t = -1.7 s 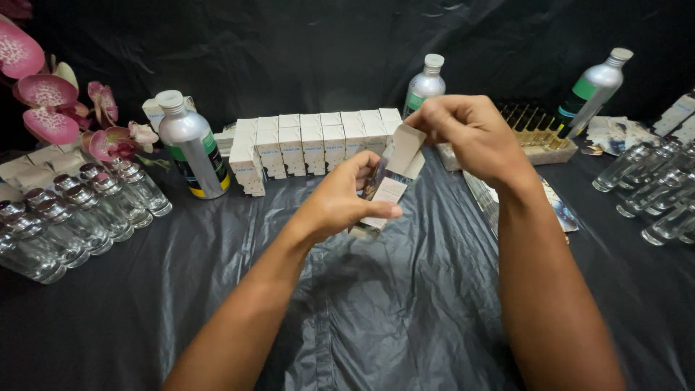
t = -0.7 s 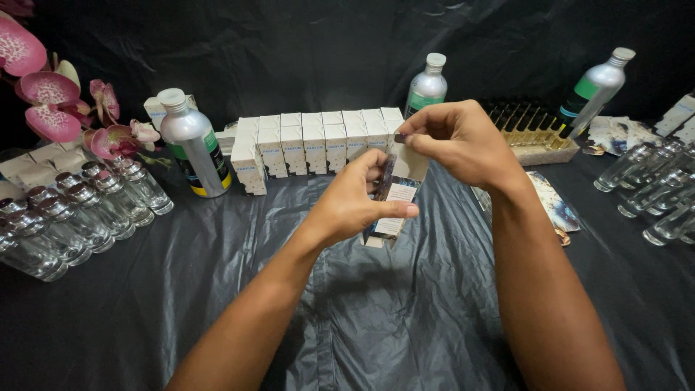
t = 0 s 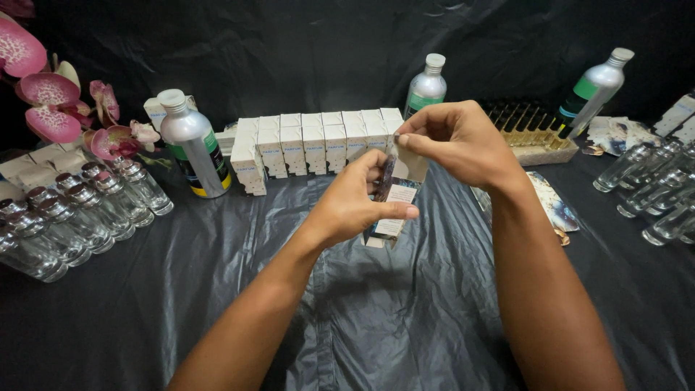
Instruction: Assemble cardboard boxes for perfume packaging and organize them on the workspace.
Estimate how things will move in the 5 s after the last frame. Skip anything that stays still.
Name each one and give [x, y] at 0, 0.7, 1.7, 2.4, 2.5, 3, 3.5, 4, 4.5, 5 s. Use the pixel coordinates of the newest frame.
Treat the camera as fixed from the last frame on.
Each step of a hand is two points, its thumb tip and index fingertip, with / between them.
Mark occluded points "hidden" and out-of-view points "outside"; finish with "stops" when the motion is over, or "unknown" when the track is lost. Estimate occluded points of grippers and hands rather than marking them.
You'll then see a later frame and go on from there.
printed cardboard perfume box: [395, 195] [394, 196] [390, 171] [390, 184] [390, 184] [388, 185] [388, 185] [388, 170] [438, 186] [507, 168]
left hand: [417, 214]/[401, 171] [416, 213]/[400, 173] [399, 178]/[372, 120] [398, 176]/[386, 138] [397, 176]/[381, 139] [397, 179]/[375, 137] [398, 178]/[385, 130] [387, 153]/[359, 128] [427, 212]/[433, 159] [516, 186]/[503, 157]
right hand: [400, 142]/[395, 138] [402, 144]/[396, 137] [414, 126]/[406, 119] [403, 122]/[400, 116] [402, 131]/[399, 123] [404, 135]/[400, 128] [402, 142]/[400, 136] [398, 190]/[396, 132] [431, 185]/[435, 124] [551, 116]/[553, 112]

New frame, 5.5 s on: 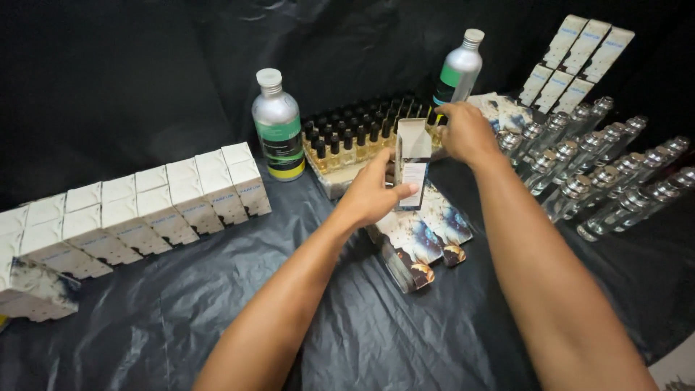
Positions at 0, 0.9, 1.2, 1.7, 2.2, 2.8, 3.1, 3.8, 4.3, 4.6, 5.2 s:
printed cardboard perfume box: [412, 174] [327, 217] [243, 266] [196, 307] [197, 316] [184, 322] [180, 328] [181, 331] [181, 330] [172, 337] [172, 335]
small perfume bottle with black cap: [437, 130] [360, 110] [202, 261] [166, 304] hidden hidden hidden hidden hidden hidden hidden
left hand: [414, 187]/[404, 159] [332, 231]/[327, 200] [255, 280]/[241, 238] [213, 320]/[189, 281] [210, 319]/[191, 289] [199, 328]/[139, 279] [195, 324]/[143, 289] [197, 323]/[155, 287] [191, 322]/[174, 295] [190, 318]/[167, 297] [193, 318]/[161, 300]
right hand: [441, 130]/[437, 114] [391, 82]/[386, 76] [219, 238]/[212, 224] [164, 298]/[165, 287] [186, 302]/[165, 259] [175, 280]/[192, 273] [197, 312]/[175, 287] [174, 298]/[169, 263] [179, 277]/[160, 223] [161, 310]/[154, 294] [162, 321]/[164, 316]

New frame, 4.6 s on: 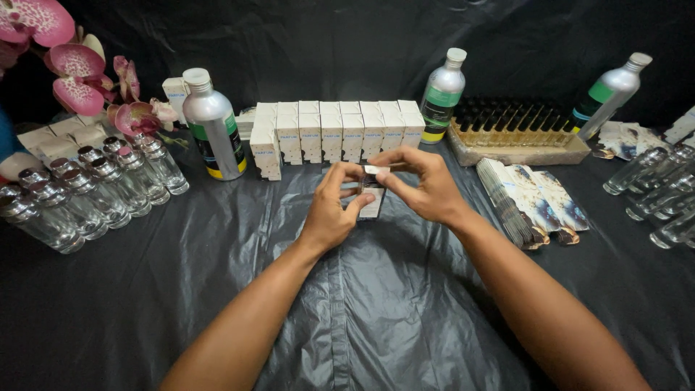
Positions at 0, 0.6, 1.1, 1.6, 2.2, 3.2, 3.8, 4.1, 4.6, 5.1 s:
printed cardboard perfume box: [370, 195] [371, 194] [369, 191] [366, 194] [291, 146] [288, 152] stops
left hand: [373, 194]/[363, 175] [374, 195]/[358, 177] [386, 205]/[368, 166] [367, 194]/[369, 161] [260, 147]/[265, 122] [278, 159]/[271, 131] [280, 160]/[272, 130] [273, 152]/[275, 130] [409, 154]/[408, 150] [549, 198]/[552, 193]
right hand: [376, 173]/[375, 161] [374, 180]/[377, 176] [371, 190]/[378, 172] [371, 188]/[376, 176] [299, 144]/[296, 127] [290, 159]/[300, 139] [293, 160]/[300, 141] [297, 158]/[304, 136] [415, 154]/[408, 147] [555, 192]/[561, 184]

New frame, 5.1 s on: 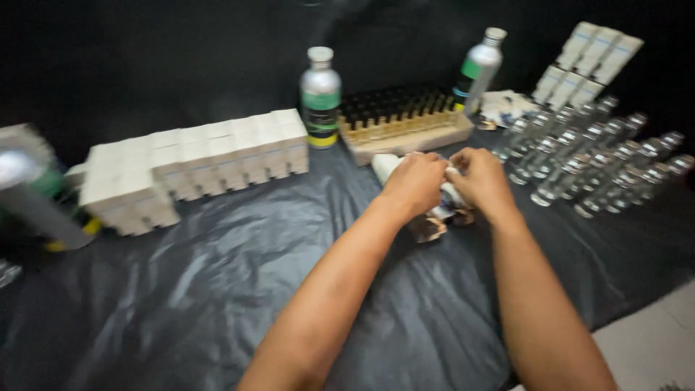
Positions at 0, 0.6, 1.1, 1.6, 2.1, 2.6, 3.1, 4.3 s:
printed cardboard perfume box: [452, 193] [451, 168] [449, 122] [271, 161] [203, 156] [198, 154] [158, 164] [116, 149]
left hand: [440, 183]/[443, 176] [443, 192]/[442, 186] [479, 124]/[432, 109] [300, 161]/[289, 111] [238, 148]/[242, 130] [235, 160]/[209, 136] [207, 152]/[166, 166] [181, 137]/[118, 108]
right hand: [448, 173]/[451, 164] [451, 188]/[461, 179] [463, 134]/[467, 124] [290, 170]/[274, 116] [238, 147]/[260, 112] [237, 143]/[262, 137] [222, 133]/[262, 139] [213, 149]/[207, 88]

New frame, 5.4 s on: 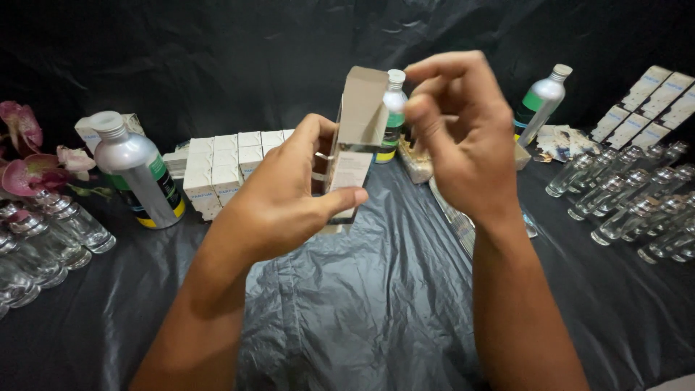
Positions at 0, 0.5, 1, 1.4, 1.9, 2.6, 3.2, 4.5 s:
printed cardboard perfume box: [353, 157] [370, 185] [377, 193] [377, 194] [376, 194] [376, 195] [376, 194] [375, 220]
left hand: [366, 193]/[353, 152] [385, 231]/[355, 178] [390, 223]/[367, 189] [388, 223]/[363, 191] [388, 226]/[364, 194] [387, 227]/[366, 194] [386, 225]/[363, 194] [355, 207]/[364, 187]
right hand: [408, 93]/[415, 76] [397, 105]/[386, 119] [388, 135]/[377, 125] [381, 135]/[375, 129] [386, 136]/[376, 127] [384, 136]/[376, 131] [388, 137]/[380, 129] [403, 165]/[391, 121]

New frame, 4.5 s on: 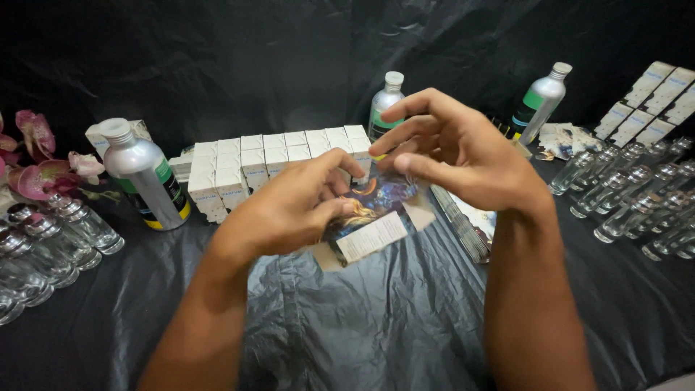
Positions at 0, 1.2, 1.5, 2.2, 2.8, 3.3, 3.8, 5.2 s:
printed cardboard perfume box: [372, 217] [384, 191] [386, 180] [380, 194] [380, 197] [381, 197] [381, 198] [386, 191]
left hand: [353, 206]/[362, 185] [384, 222]/[378, 171] [420, 241]/[363, 131] [400, 230]/[379, 180] [400, 238]/[381, 181] [402, 237]/[376, 183] [403, 237]/[374, 188] [394, 228]/[389, 180]
right hand: [396, 163]/[385, 121] [389, 138]/[391, 134] [387, 130]/[396, 129] [395, 136]/[400, 134] [404, 141]/[391, 133] [407, 141]/[393, 129] [409, 141]/[398, 124] [397, 134]/[400, 121]

